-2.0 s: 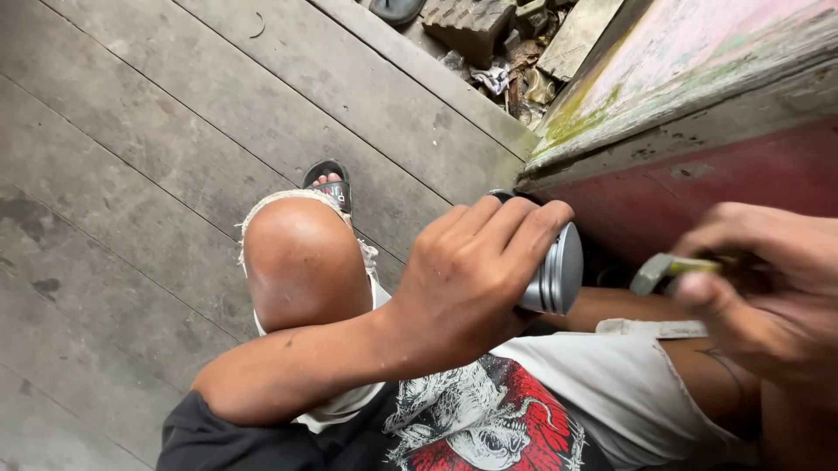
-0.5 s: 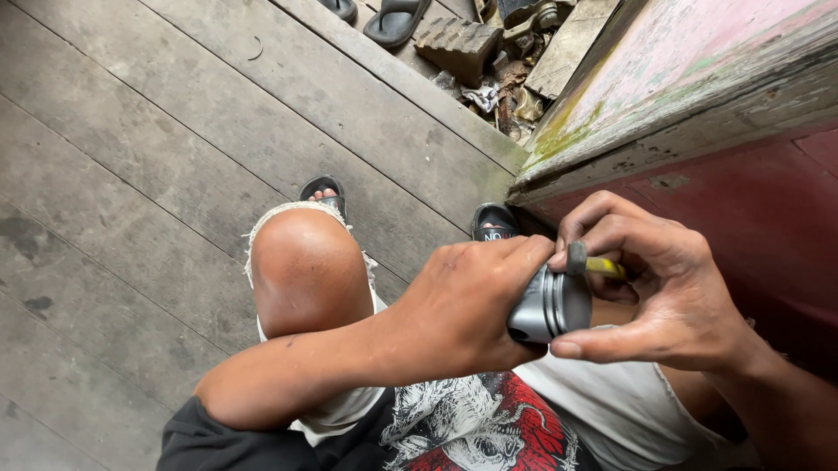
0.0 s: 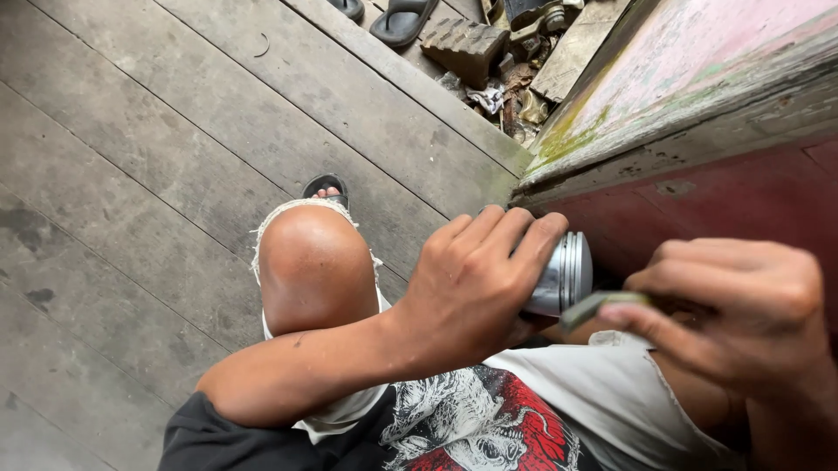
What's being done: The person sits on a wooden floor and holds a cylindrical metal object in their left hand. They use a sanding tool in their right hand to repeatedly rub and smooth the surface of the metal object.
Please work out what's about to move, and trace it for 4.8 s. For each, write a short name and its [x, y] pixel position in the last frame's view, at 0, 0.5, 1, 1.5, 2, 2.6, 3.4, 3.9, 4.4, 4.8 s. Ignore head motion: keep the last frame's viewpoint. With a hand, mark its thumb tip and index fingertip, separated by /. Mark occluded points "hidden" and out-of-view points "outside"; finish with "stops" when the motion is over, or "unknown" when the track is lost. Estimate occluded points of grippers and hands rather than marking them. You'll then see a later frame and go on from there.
silver metal piston: [555, 276] [560, 283] [560, 281] [553, 279] [581, 302] [580, 288] [573, 267] [571, 266] [562, 264] [571, 274]
yellow-handled sanding tool: [621, 300] [614, 332] [618, 327] [629, 340] [673, 310] [657, 332] [658, 242] [671, 235] [661, 252] [631, 293]
left hand: [562, 303]/[553, 223] [546, 244]/[568, 220] [549, 239]/[574, 223] [535, 293]/[552, 229] [548, 303]/[591, 253] [587, 369]/[606, 245] [579, 313]/[583, 213] [575, 305]/[583, 209] [577, 310]/[576, 204] [571, 321]/[584, 210]
right hand: [598, 312]/[632, 298] [575, 349]/[631, 336] [581, 344]/[633, 330] [596, 360]/[642, 343] [648, 329]/[669, 303] [556, 386]/[662, 333] [598, 264]/[666, 244] [612, 259]/[686, 236] [598, 275]/[674, 252] [574, 343]/[642, 288]

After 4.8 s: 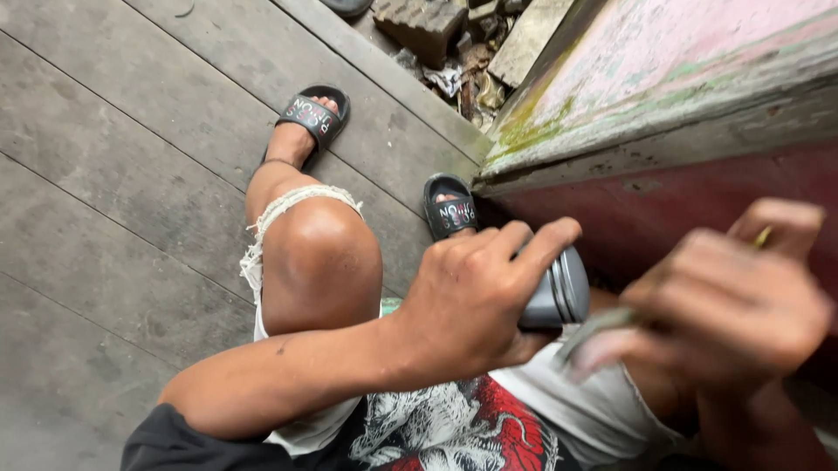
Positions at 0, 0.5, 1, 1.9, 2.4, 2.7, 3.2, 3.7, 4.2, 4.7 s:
silver metal piston: [554, 292] [548, 293] [548, 293] [542, 296] [539, 301] [536, 299] [531, 295] [532, 294] [533, 293] [537, 302]
yellow-handled sanding tool: [621, 318] [638, 286] [636, 291] [612, 332] [608, 331] [611, 299] [625, 283] [637, 279] [642, 285] [647, 286]
left hand: [552, 339]/[569, 226] [549, 333]/[566, 233] [549, 329]/[565, 231] [549, 335]/[568, 240] [554, 340]/[567, 247] [541, 333]/[564, 245] [534, 337]/[560, 244] [537, 341]/[555, 247] [546, 340]/[558, 247] [550, 352]/[569, 267]
right hand: [564, 373]/[629, 310] [578, 325]/[650, 274] [567, 332]/[644, 295] [547, 385]/[618, 328] [540, 388]/[629, 328] [565, 338]/[628, 297] [572, 320]/[628, 280] [576, 315]/[647, 275] [581, 325]/[644, 279] [597, 331]/[654, 281]

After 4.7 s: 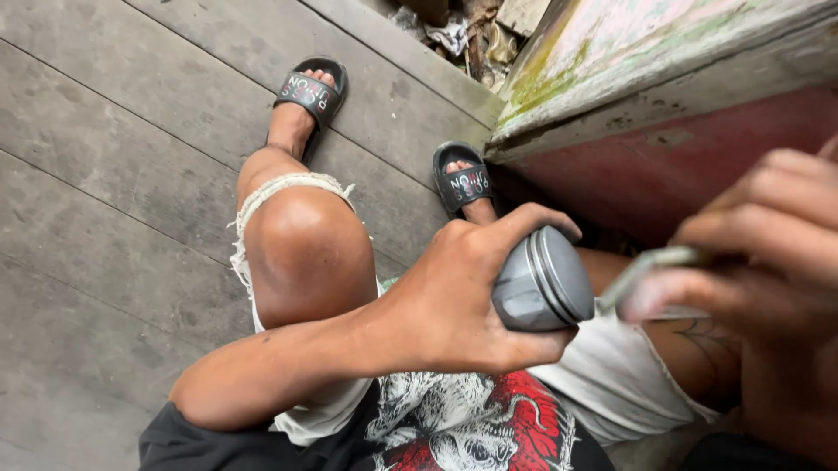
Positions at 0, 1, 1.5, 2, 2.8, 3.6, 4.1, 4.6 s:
silver metal piston: [541, 281] [548, 295] [549, 302] [548, 307] [547, 306] [542, 290] [542, 283] [548, 288]
yellow-handled sanding tool: [672, 256] [678, 294] [645, 372] [637, 356] [692, 271] [655, 309] [619, 357] [591, 367]
left hand: [558, 336]/[577, 240] [572, 352]/[586, 260] [576, 366]/[590, 273] [573, 371]/[592, 278] [566, 366]/[588, 279] [549, 343]/[569, 240] [545, 322]/[559, 216] [541, 314]/[562, 218]
right hand: [612, 311]/[680, 249] [714, 331]/[662, 356] [602, 441]/[656, 347] [591, 427]/[659, 362] [641, 339]/[692, 255] [622, 363]/[635, 348] [554, 411]/[642, 341] [545, 417]/[642, 350]

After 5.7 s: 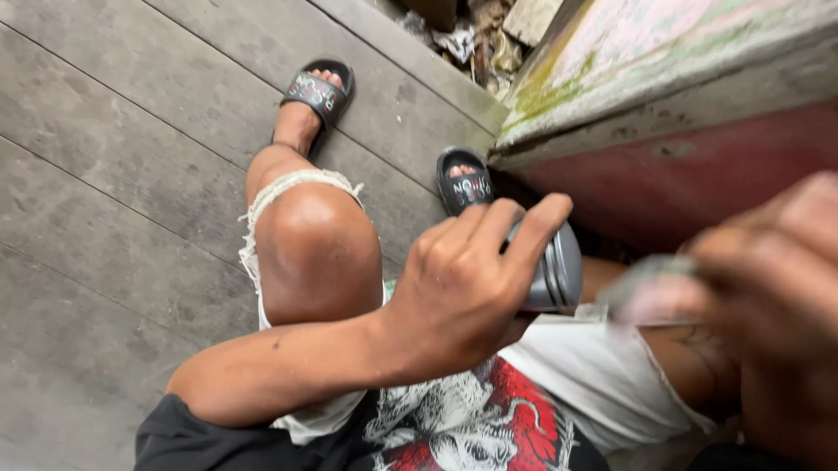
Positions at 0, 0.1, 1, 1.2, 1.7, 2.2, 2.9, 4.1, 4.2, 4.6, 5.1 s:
silver metal piston: [547, 270] [553, 281] [557, 282] [559, 283] [554, 274] [554, 273] [551, 270] [544, 262] [541, 257] [556, 270] [555, 268]
yellow-handled sanding tool: [672, 266] [606, 333] [626, 345] [636, 329] [720, 273] [689, 278] [680, 263] [611, 336] [610, 335] [607, 332] [606, 315]
left hand: [546, 293]/[561, 196] [547, 275]/[574, 210] [548, 242]/[578, 212] [553, 240]/[579, 212] [576, 323]/[584, 204] [581, 325]/[586, 219] [563, 302]/[572, 211] [551, 312]/[561, 198] [551, 310]/[563, 198] [538, 228]/[561, 196] [541, 224]/[564, 192]
right hand: [657, 298]/[705, 270] [556, 371]/[635, 332] [557, 402]/[636, 320] [599, 379]/[606, 371] [706, 343]/[697, 313] [666, 328]/[668, 275] [676, 325]/[681, 285] [601, 337]/[612, 349] unknown

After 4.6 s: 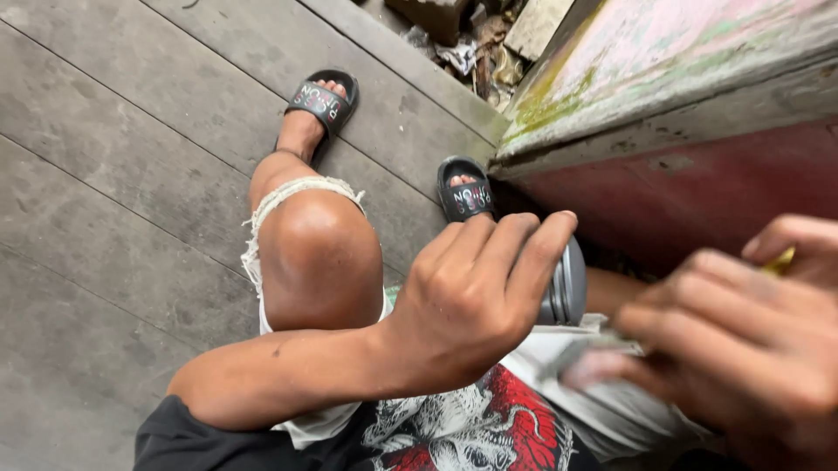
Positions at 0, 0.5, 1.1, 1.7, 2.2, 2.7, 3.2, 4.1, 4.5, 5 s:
silver metal piston: [557, 281] [556, 279] [548, 267] [549, 277] [551, 276] [551, 280] [547, 267] [558, 280] [567, 292] [568, 300]
yellow-handled sanding tool: [608, 343] [606, 326] [674, 257] [611, 330] [610, 322] [615, 322] [633, 280] [644, 223] [644, 232] [646, 213]
left hand: [539, 239]/[562, 208] [542, 236]/[565, 205] [539, 233]/[561, 201] [547, 239]/[567, 207] [542, 239]/[567, 205] [544, 247]/[569, 212] [543, 241]/[568, 204] [565, 314]/[579, 213] [580, 277]/[586, 225] [572, 262]/[584, 229]
right hand: [580, 361]/[630, 315] [571, 350]/[635, 310] [603, 294]/[655, 277] [581, 340]/[637, 297] [567, 338]/[640, 301] [576, 335]/[639, 301] [585, 321]/[645, 285] [583, 341]/[609, 184] [575, 347]/[588, 214] [595, 252]/[587, 219]

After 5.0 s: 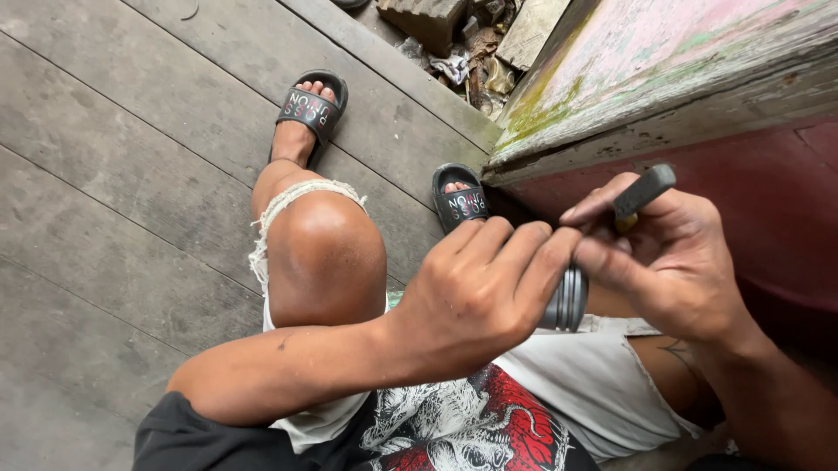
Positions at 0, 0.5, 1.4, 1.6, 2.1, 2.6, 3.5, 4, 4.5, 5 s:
silver metal piston: [557, 294] [552, 247] [539, 263] [537, 269] [543, 281] [542, 281] [544, 281] [543, 265] [536, 260] [537, 259]
yellow-handled sanding tool: [628, 212] [610, 192] [710, 245] [636, 306] [633, 329] [624, 344] [634, 339] [640, 271] [656, 256] [674, 243]
left hand: [559, 256]/[571, 225] [568, 292]/[560, 174] [588, 319]/[569, 254] [573, 320]/[560, 224] [552, 325]/[555, 208] [554, 302]/[560, 215] [516, 248]/[571, 213] [524, 245]/[573, 214] [515, 240]/[562, 211] [510, 229]/[563, 202]
right hand: [582, 249]/[575, 219] [551, 287]/[565, 199] [724, 249]/[667, 244] [619, 354]/[631, 293] [612, 354]/[647, 292] [622, 355]/[629, 321] [625, 357]/[660, 333] [608, 313]/[629, 291] [611, 317]/[621, 311] [618, 297]/[637, 305]

